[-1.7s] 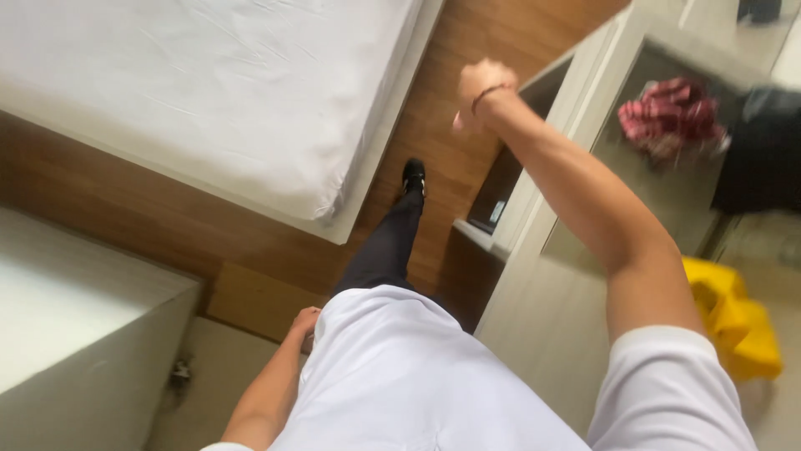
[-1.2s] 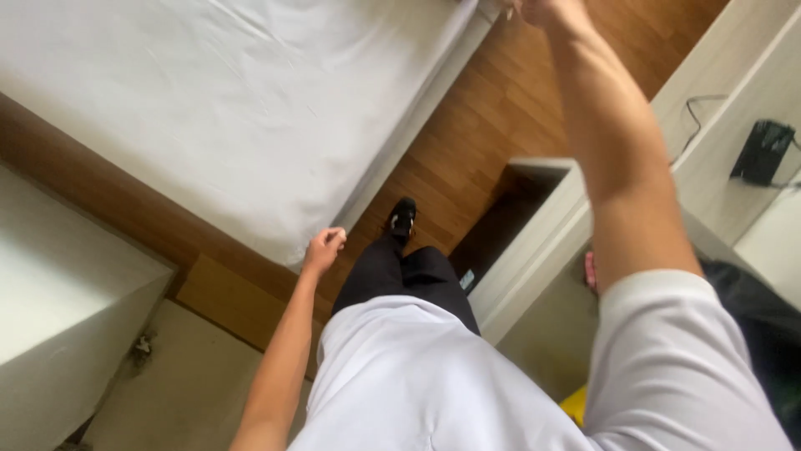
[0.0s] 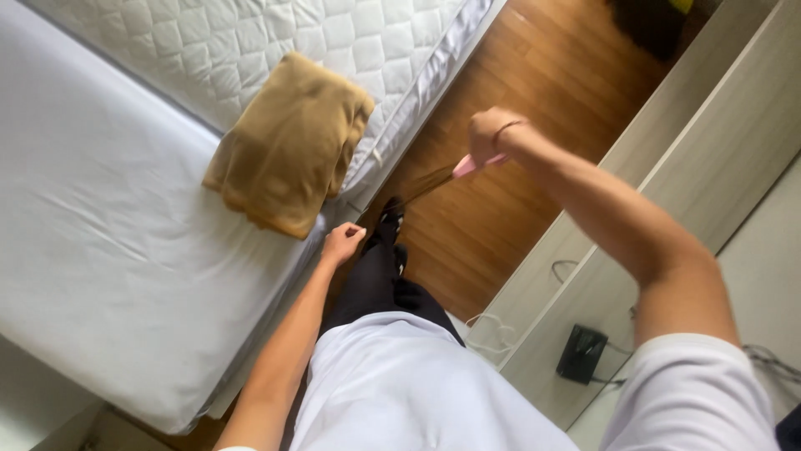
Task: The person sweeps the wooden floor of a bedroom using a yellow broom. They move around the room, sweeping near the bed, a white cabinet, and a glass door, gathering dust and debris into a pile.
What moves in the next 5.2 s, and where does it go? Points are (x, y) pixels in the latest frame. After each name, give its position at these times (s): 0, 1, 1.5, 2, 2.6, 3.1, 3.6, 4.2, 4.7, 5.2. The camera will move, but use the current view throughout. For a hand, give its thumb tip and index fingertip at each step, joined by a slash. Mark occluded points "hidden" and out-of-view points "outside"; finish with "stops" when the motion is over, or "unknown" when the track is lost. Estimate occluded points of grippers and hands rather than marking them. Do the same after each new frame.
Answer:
stick broom with pink handle: (441, 178) outside outside outside outside outside outside outside outside outside
left hand: (365, 232)/(362, 231) (476, 66)/(472, 69) (530, 8)/(527, 16) outside outside outside outside outside outside outside
right hand: (478, 173)/(485, 155) outside outside outside outside outside outside outside unknown

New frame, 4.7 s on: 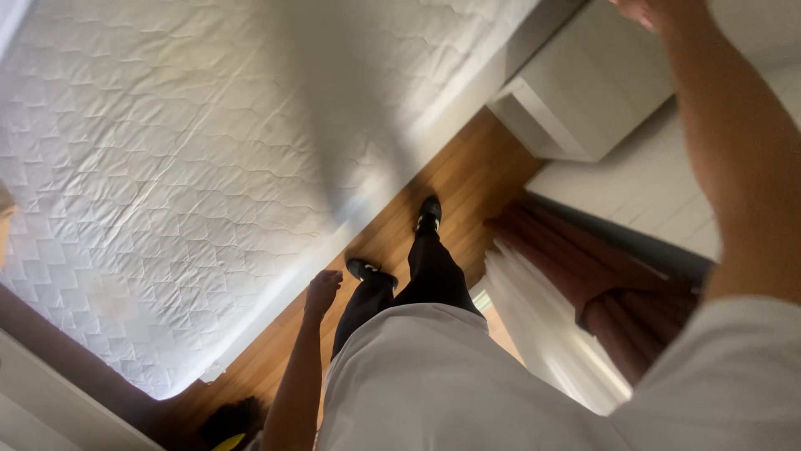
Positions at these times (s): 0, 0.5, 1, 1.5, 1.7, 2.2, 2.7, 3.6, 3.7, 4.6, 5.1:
stick broom with pink handle: (337, 227) (313, 209) (199, 389) outside outside outside outside outside outside outside outside
yellow broom with black bristles: (229, 438) (229, 438) (229, 438) (229, 438) (229, 438) (229, 438) (229, 438) outside outside outside outside
left hand: (339, 274)/(339, 277) (355, 292)/(355, 277) (221, 385)/(234, 378) outside outside outside outside outside outside outside outside

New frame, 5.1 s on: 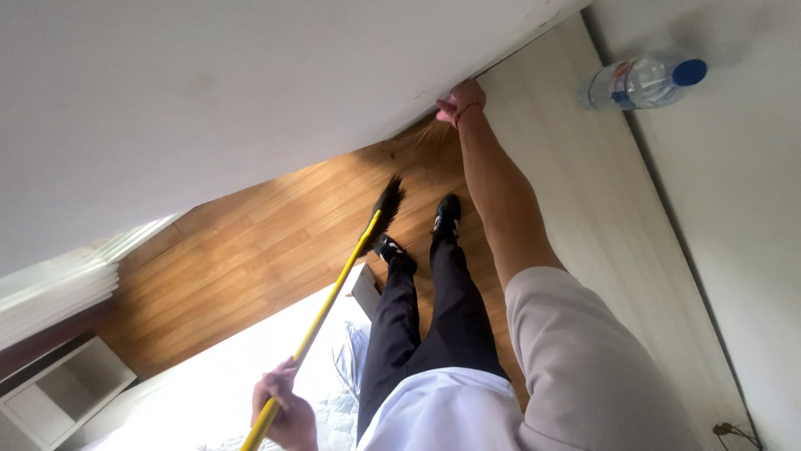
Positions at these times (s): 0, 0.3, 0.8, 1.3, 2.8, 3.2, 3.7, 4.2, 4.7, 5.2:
stick broom with pink handle: (432, 125) (438, 130) (457, 115) (458, 161) (451, 135) (446, 118) (458, 123) (445, 122) (440, 127) (440, 127)
yellow broom with black bristles: (325, 307) (290, 342) (265, 357) (283, 347) (355, 282) (367, 255) (375, 250) (378, 253) (382, 265) (366, 326)
left hand: (266, 379)/(284, 382) (181, 447)/(212, 439) outside (180, 424)/(205, 427) (353, 294)/(351, 319) (366, 275)/(367, 295) (377, 275)/(374, 293) (385, 281)/(380, 298) (390, 291)/(381, 310) (373, 442)/(361, 446)
right hand: (450, 91)/(452, 93) (455, 96)/(451, 89) (458, 122)/(459, 124) (465, 161)/(478, 171) (437, 141)/(445, 145) (443, 117)/(441, 119) (453, 123)/(465, 131) (461, 119)/(458, 124) (423, 176)/(426, 194) (362, 285)/(369, 283)

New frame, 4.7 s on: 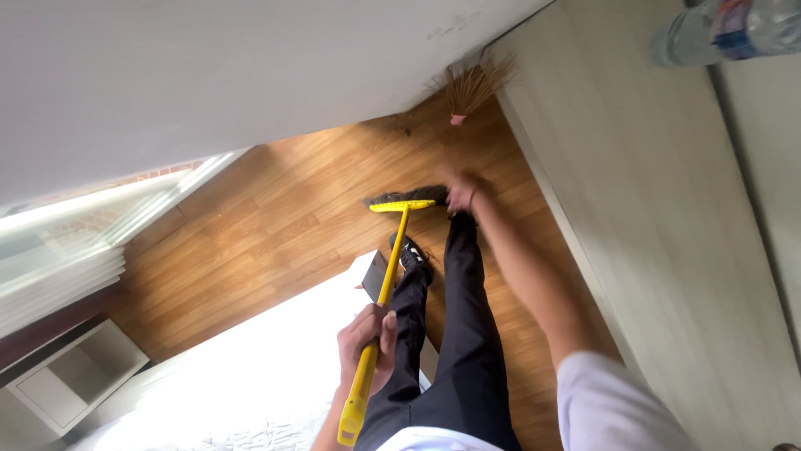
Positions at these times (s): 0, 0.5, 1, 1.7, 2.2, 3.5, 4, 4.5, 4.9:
yellow broom with black bristles: (387, 283) (368, 350) (197, 422) outside outside (7, 442) (21, 413) (47, 399) (71, 393)
left hand: (397, 318)/(385, 344) outside outside outside outside outside outside outside outside/(2, 408)
right hand: (440, 162)/(443, 182) (367, 290)/(376, 286) (278, 316)/(285, 320) (119, 405)/(120, 405) (73, 398)/(61, 394) (57, 403)/(71, 388) (50, 374)/(61, 365) (104, 346)/(101, 346) (101, 356)/(107, 345)

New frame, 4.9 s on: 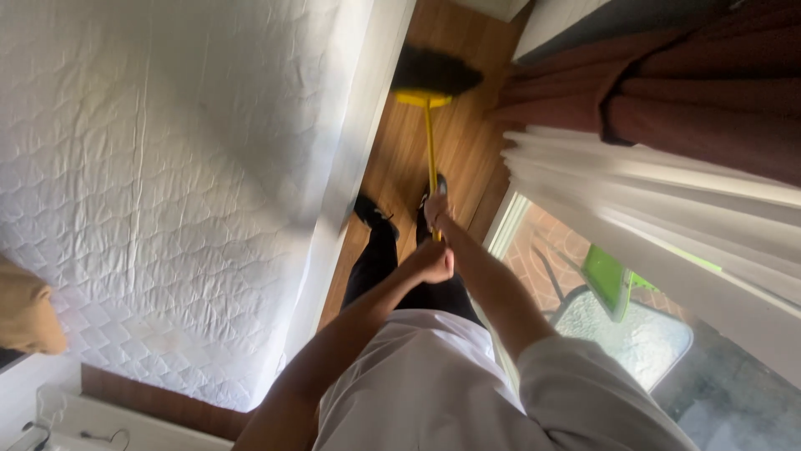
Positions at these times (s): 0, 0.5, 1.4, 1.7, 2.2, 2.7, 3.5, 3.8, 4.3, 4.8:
yellow broom with black bristles: (432, 163) (461, 196) (448, 208) (471, 142) (413, 177) (468, 144) (441, 190) (460, 186) (490, 102) (435, 209)
left hand: (447, 262)/(446, 267) (493, 338)/(498, 322) (435, 333)/(427, 321) (445, 267)/(435, 262) (415, 277)/(404, 272) (477, 272)/(458, 275) (498, 284)/(488, 294) (519, 304)/(511, 305) (527, 192)/(517, 203) (490, 292)/(478, 304)
right hand: (435, 195)/(444, 182) (473, 211)/(459, 227) (447, 219)/(438, 221) (457, 165)/(468, 158) (409, 197)/(405, 207) (454, 174)/(456, 174) (455, 230)/(463, 213) (468, 191)/(479, 186) (496, 119)/(498, 124) (447, 226)/(454, 223)

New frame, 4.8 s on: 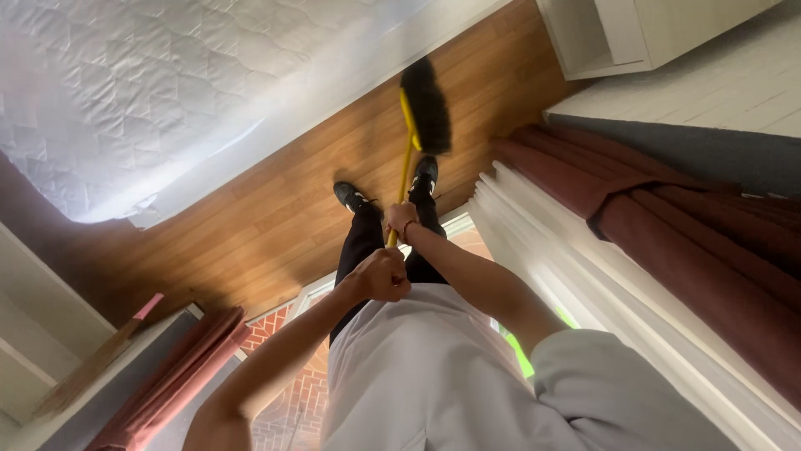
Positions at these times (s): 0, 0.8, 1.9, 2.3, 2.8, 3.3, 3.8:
yellow broom with black bristles: (403, 185) (467, 137) (454, 172) (455, 160) (334, 220) (401, 221) (323, 233)
left hand: (404, 282)/(388, 284) (433, 203)/(422, 211) (433, 247)/(427, 248) (394, 264)/(396, 254) (335, 294)/(339, 280) (368, 290)/(377, 279) (299, 303)/(303, 286)
right hand: (396, 206)/(402, 207) (468, 150)/(469, 149) (457, 181)/(453, 193) (437, 191)/(440, 190) (346, 233)/(357, 224) (401, 238)/(407, 236) (328, 248)/(334, 249)

